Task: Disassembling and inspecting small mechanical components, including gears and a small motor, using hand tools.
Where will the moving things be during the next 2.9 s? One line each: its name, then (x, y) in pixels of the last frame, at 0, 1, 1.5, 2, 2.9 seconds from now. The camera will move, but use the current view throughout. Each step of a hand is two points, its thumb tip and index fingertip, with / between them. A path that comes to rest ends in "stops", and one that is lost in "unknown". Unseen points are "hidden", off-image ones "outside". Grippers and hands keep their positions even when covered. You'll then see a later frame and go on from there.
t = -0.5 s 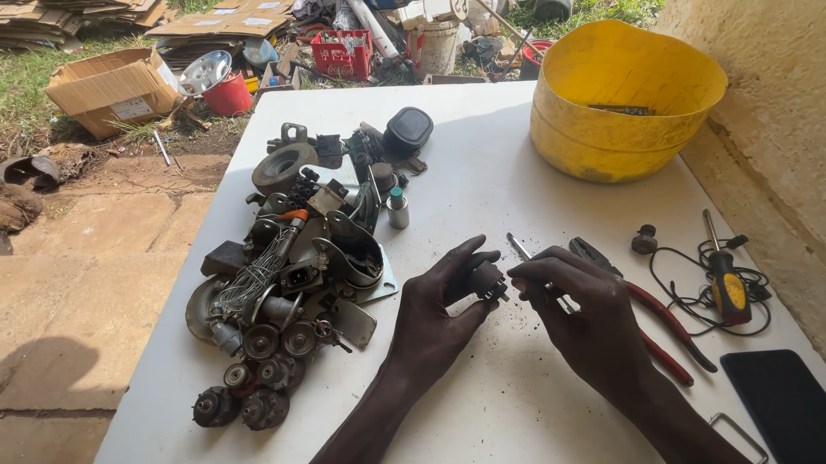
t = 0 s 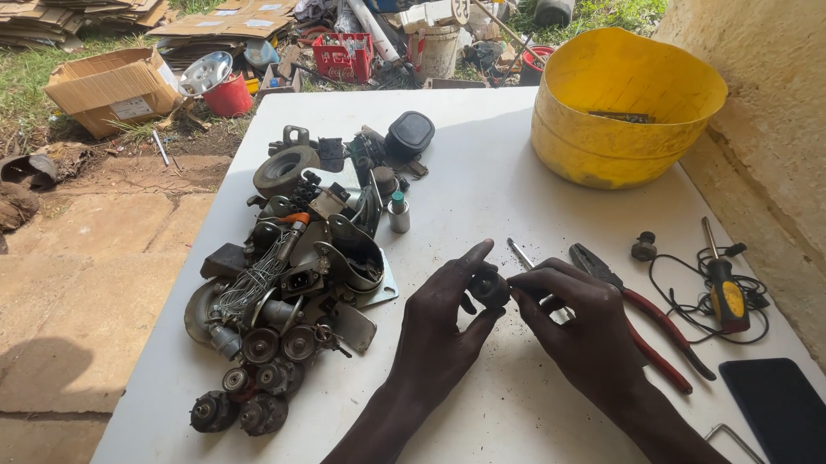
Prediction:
small dark cylindrical motor: (487, 286) (511, 292) (507, 279) (506, 278) (533, 253)
left hand: (500, 307)/(492, 242) (530, 317)/(513, 283) (506, 296)/(504, 254) (491, 287)/(499, 282) (444, 269)/(444, 293)
right hand: (519, 295)/(508, 286) (520, 281)/(501, 294) (517, 286)/(508, 286) (504, 295)/(502, 281) (550, 261)/(530, 254)

